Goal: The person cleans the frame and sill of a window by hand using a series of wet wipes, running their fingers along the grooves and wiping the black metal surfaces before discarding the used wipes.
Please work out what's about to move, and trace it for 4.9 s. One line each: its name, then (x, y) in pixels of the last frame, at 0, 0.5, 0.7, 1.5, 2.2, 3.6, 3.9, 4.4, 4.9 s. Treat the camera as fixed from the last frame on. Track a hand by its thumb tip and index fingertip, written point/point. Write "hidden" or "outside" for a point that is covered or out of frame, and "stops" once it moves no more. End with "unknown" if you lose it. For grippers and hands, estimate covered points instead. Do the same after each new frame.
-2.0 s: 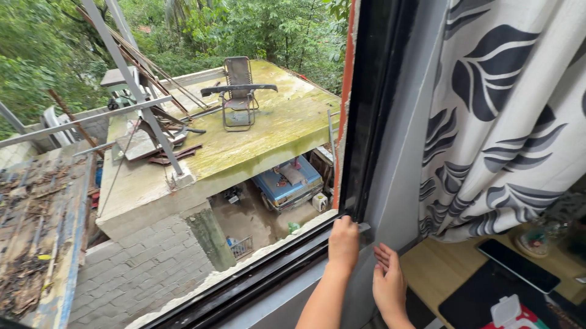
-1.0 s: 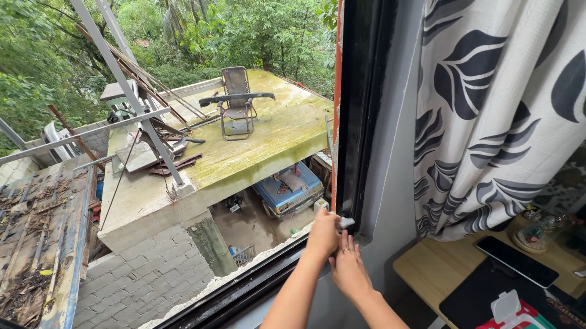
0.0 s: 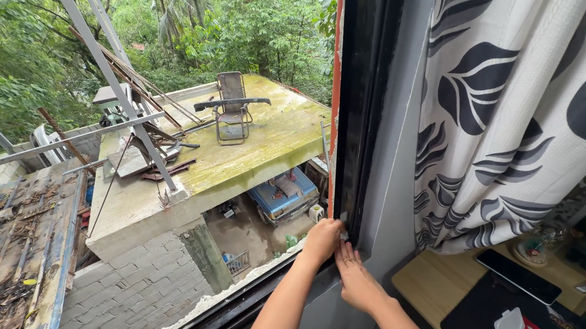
crumpled white wet wipe: (343, 234) (326, 249) (296, 272) (274, 290) (300, 260) hidden hidden outside hidden
left hand: (338, 235)/(340, 231) (313, 255)/(316, 254) (285, 277)/(286, 277) (262, 288)/(268, 291) (294, 258)/(303, 261) (279, 276)/(279, 274) (245, 304)/(241, 301) outside (209, 315)/(213, 312)
right hand: (345, 278)/(339, 244) (348, 277)/(338, 244) (349, 278)/(336, 246) (348, 278)/(338, 241) (351, 273)/(343, 236) (280, 274)/(278, 269) (246, 305)/(250, 299) outside/(194, 324) (216, 312)/(204, 299)

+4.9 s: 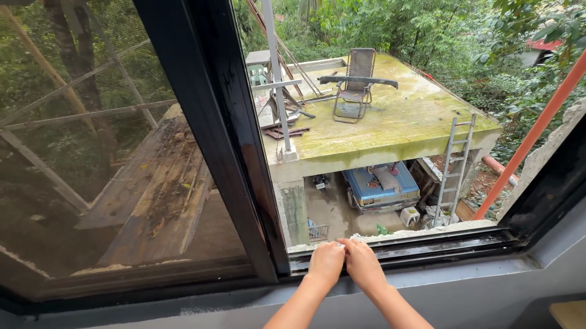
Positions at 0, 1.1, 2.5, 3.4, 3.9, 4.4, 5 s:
crumpled white wet wipe: hidden hidden hidden (382, 250) (323, 260) (375, 252) hidden
left hand: (338, 256)/(340, 255) (308, 265)/(309, 258) (318, 268)/(319, 267) (375, 254)/(377, 256) (319, 267)/(317, 265) (372, 262)/(376, 262) (443, 242)/(445, 244)
right hand: (348, 255)/(340, 241) (353, 258)/(358, 246) (354, 263)/(358, 252) (394, 259)/(382, 244) (397, 267)/(388, 249) (423, 268)/(419, 251) (487, 298)/(496, 280)

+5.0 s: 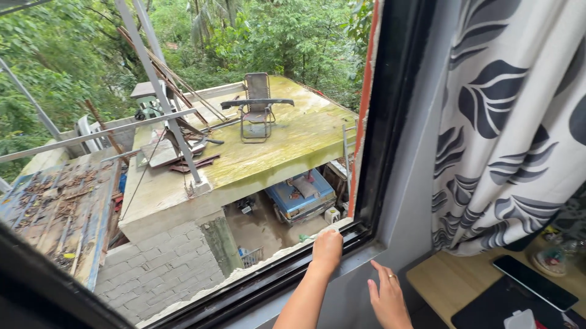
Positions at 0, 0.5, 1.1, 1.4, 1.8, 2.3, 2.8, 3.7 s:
crumpled white wet wipe: hidden hidden (374, 266) (394, 280) (476, 317) outside hidden hidden
left hand: (335, 241)/(336, 243) (361, 229)/(362, 228) (370, 261)/(371, 261) (388, 276)/(380, 266) (441, 304)/(431, 314) outside outside outside
right hand: (371, 282)/(375, 263) (387, 288)/(393, 270) (383, 271)/(380, 257) (390, 289)/(393, 277) (462, 317)/(472, 314) outside outside outside

